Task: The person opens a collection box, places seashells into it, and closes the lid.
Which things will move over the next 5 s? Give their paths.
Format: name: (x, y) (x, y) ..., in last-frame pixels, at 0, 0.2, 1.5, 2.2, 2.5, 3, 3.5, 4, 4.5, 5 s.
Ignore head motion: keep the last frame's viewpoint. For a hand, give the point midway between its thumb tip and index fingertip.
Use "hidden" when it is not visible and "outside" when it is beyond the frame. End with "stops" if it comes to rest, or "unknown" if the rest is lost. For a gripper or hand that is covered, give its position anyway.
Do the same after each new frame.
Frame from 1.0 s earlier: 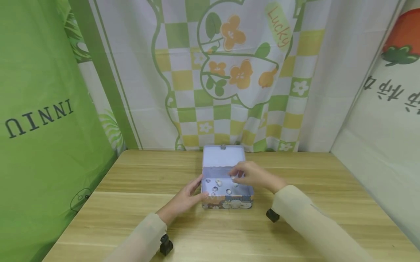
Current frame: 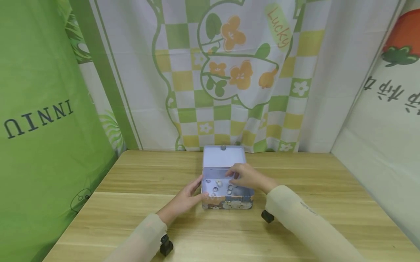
left hand: (208, 182) (209, 182) (202, 162) (205, 160) (206, 159) (206, 157) (206, 156) (206, 152) (206, 144) (206, 146)
right hand: (231, 179) (232, 176) (251, 161) (248, 162) (248, 162) (249, 159) (250, 159) stops

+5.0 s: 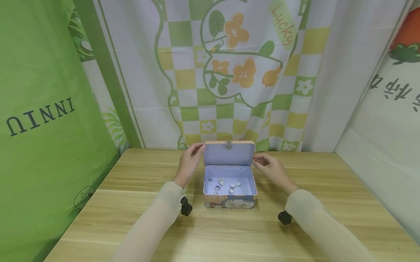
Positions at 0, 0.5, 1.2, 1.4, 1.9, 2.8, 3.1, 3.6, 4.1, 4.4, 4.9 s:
left hand: (208, 145) (208, 147) (207, 153) (207, 156) (207, 161) (208, 175) (208, 179) (209, 186) (210, 191) stops
right hand: (255, 160) (253, 163) (238, 165) (235, 165) (233, 171) (234, 188) (234, 193) (234, 201) (233, 206) stops

